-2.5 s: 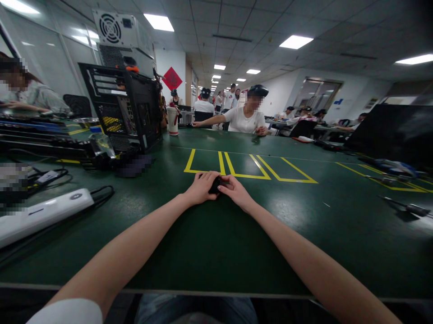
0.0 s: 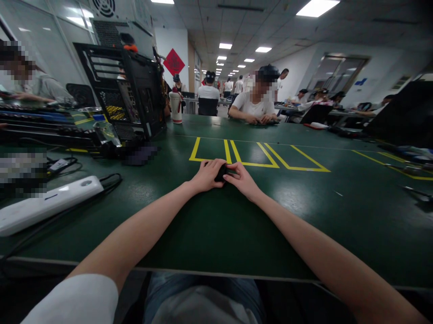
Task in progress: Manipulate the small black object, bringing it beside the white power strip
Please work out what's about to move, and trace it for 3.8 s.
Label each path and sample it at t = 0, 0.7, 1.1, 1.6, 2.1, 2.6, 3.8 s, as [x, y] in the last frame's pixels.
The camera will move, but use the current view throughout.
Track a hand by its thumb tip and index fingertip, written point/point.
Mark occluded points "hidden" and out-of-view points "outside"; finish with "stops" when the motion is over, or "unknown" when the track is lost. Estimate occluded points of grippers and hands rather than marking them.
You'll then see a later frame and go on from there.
small black mouse-like object: [221, 173] [222, 173] [222, 172] [221, 173] [222, 172] [222, 172] [219, 163]
left hand: [223, 183]/[228, 165] [223, 182]/[228, 164] [223, 183]/[228, 164] [223, 183]/[228, 164] [223, 182]/[227, 164] [223, 182]/[228, 164] [224, 170]/[221, 156]
right hand: [226, 176]/[228, 169] [227, 173]/[228, 169] [225, 175]/[225, 167] [225, 175]/[227, 165] [226, 174]/[228, 167] [227, 174]/[228, 168] [239, 175]/[240, 168]

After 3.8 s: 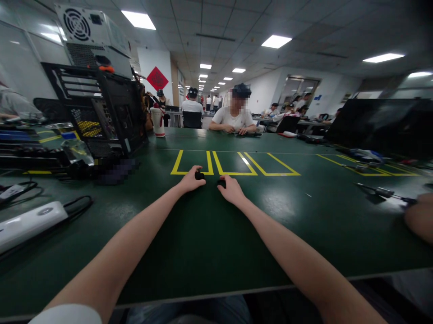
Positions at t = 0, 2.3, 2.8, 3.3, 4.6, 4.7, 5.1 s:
small black mouse-like object: [200, 176] [25, 257] hidden hidden [195, 183] stops
left hand: [204, 182]/[201, 168] [47, 254]/[45, 239] unknown

